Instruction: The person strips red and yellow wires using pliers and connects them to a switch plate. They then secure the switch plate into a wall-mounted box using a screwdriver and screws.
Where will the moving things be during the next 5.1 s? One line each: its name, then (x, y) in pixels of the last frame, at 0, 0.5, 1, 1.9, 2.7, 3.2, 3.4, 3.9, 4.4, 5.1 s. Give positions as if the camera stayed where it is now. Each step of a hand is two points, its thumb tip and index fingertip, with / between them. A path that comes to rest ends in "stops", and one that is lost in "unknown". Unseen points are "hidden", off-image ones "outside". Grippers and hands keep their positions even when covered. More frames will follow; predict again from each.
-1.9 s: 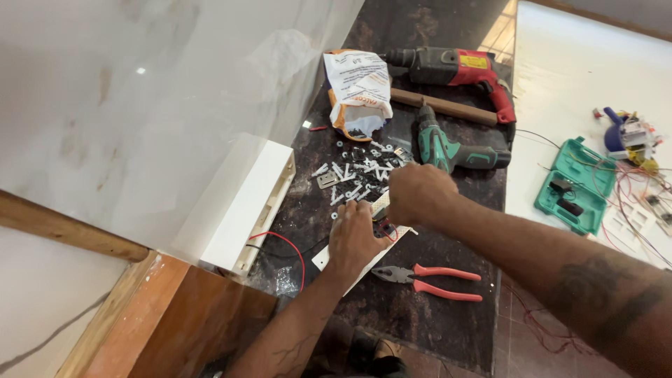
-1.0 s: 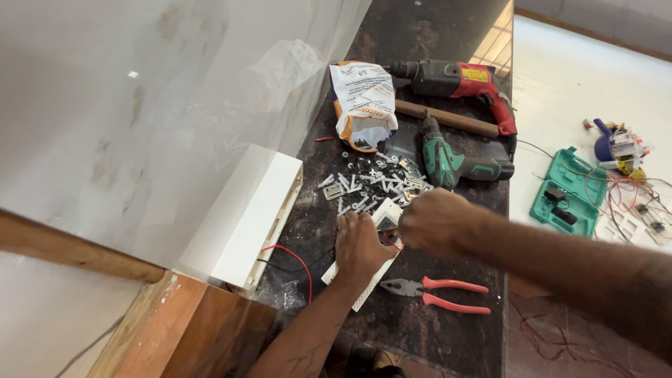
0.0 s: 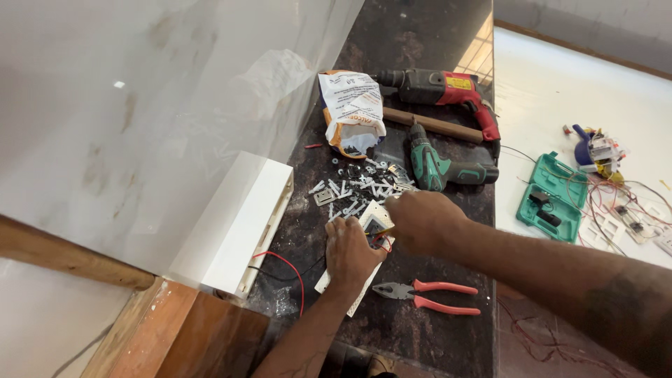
red-handled pliers: (418, 294) (418, 294) (418, 294) (418, 294) (403, 295) (397, 266) (401, 260) (395, 257) (388, 252) (377, 246)
yellow screwdriver: (381, 233) (381, 227) (448, 261) (424, 266) (448, 258) stops
long red wire: (293, 267) (293, 267) (293, 267) (293, 267) (273, 269) (279, 269) (279, 267) (280, 262) (286, 268) (283, 271)
left hand: (384, 247)/(354, 226) (380, 247)/(348, 226) (372, 266)/(358, 220) (299, 327)/(311, 337) (330, 257)/(326, 257) (355, 246)/(352, 244) (357, 239)/(353, 238) (354, 235)/(352, 235) (394, 257)/(357, 257) (387, 252)/(344, 266)
right hand: (392, 233)/(405, 222) (394, 233)/(412, 233) (439, 266)/(437, 258) (400, 275)/(401, 263) (416, 314)/(409, 289) (400, 292)/(390, 291) (398, 290)/(395, 284) (392, 273)/(390, 271) (389, 266)/(392, 262) (383, 260)/(378, 251)

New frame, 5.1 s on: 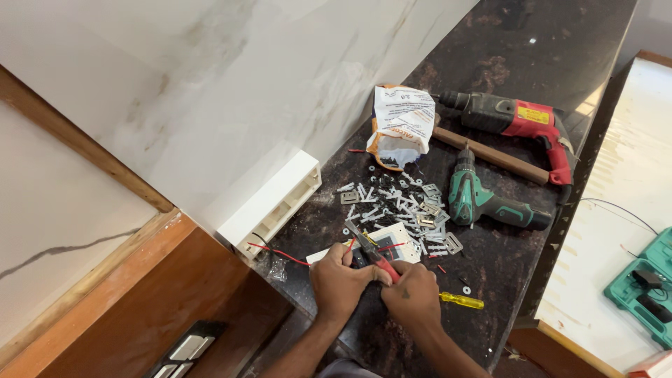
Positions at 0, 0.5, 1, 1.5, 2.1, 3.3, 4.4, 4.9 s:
red-handled pliers: (382, 264) (407, 261) (394, 308) (392, 314) (392, 314) (392, 314) (455, 288) (456, 235)
long red wire: (291, 257) (290, 251) (294, 251) (292, 250) (294, 249) (297, 243) (299, 237) (300, 237)
left hand: (390, 272)/(345, 271) (358, 234)/(341, 236) (365, 246)/(363, 241) (363, 236)/(361, 230) (365, 234)/(362, 230) (373, 232)/(369, 230) (380, 237)/(376, 234) (381, 243)/(378, 235)
right hand: (388, 281)/(387, 271) (399, 270)/(403, 276) (389, 316)/(405, 300) (376, 242)/(377, 241) (372, 237)/(377, 233) (375, 243)/(376, 237) (457, 318)/(443, 313) (489, 242)/(478, 201)

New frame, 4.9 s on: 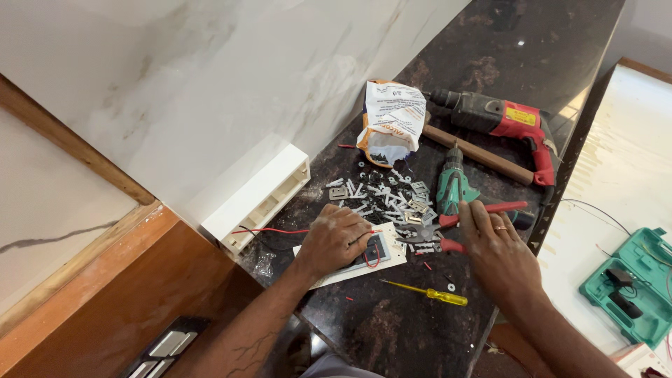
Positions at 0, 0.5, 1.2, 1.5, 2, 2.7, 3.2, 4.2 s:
red-handled pliers: (443, 233) (429, 228) (430, 258) (430, 260) (449, 251) (426, 244) (420, 281) (428, 256)
right hand: (475, 240)/(466, 200) (451, 230)/(451, 197) (441, 266)/(450, 266) (436, 269)/(446, 270) (451, 266)/(452, 254) (450, 250)/(453, 223) (422, 288)/(430, 312) (454, 265)/(457, 245)

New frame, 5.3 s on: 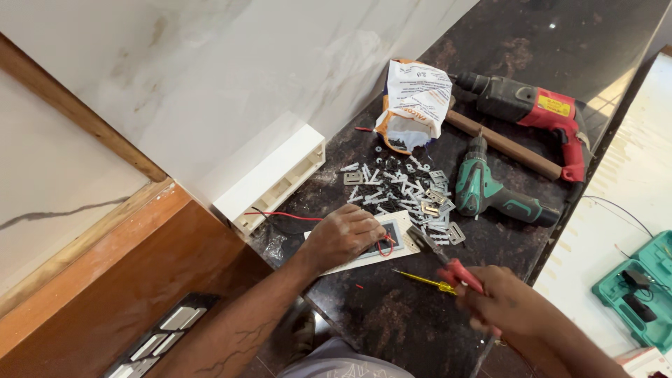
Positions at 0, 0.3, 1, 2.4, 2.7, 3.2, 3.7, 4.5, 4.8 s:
red-handled pliers: (450, 270) (445, 253) (439, 266) (436, 243) (431, 277) (454, 255) (443, 251) (451, 243) (441, 247)
left hand: (378, 240)/(382, 234) (382, 236)/(384, 230) (382, 241)/(383, 234) (380, 224)/(379, 217) (379, 229)/(384, 226) (381, 230)/(385, 223) (383, 229)/(385, 225) stops
right hand: (457, 292)/(444, 281) (480, 280)/(478, 231) (455, 288)/(462, 295) (463, 259)/(469, 253) (440, 297)/(443, 314) (472, 279)/(468, 243) (471, 274)/(479, 266) (475, 275)/(482, 221) (470, 269)/(477, 237)

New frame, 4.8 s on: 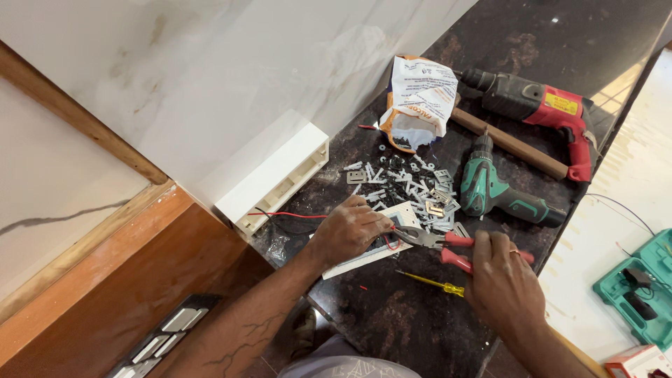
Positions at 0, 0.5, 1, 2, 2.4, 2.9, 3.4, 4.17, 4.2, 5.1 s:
red-handled pliers: (446, 247) (436, 280) (452, 247) (447, 270) (453, 252) (438, 278) (448, 256) (449, 272) (452, 271) (432, 281)
right hand: (475, 269)/(483, 238) (448, 293)/(448, 317) (482, 280)/(483, 224) (458, 294)/(458, 306) (485, 283)/(491, 233) (448, 294)/(458, 307) (481, 290)/(490, 237) (461, 297)/(460, 297) (466, 295)/(465, 286) (447, 299)/(446, 327)

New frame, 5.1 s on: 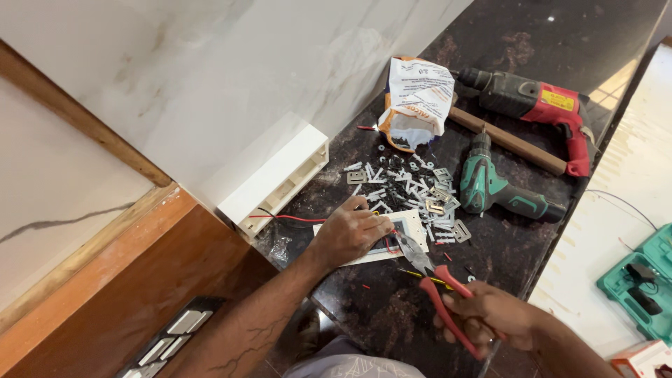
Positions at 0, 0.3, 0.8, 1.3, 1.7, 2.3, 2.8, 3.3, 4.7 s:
red-handled pliers: (435, 279) (462, 254) (448, 253) (448, 267) (456, 257) (450, 246) (444, 267) (451, 274) (414, 252)
right hand: (450, 297)/(450, 324) (487, 290)/(491, 248) (480, 289)/(491, 255) (458, 287)/(464, 308) (473, 283)/(471, 262) (484, 270)/(494, 226) (464, 284)/(473, 295) (461, 291)/(459, 320) (414, 267)/(418, 293)

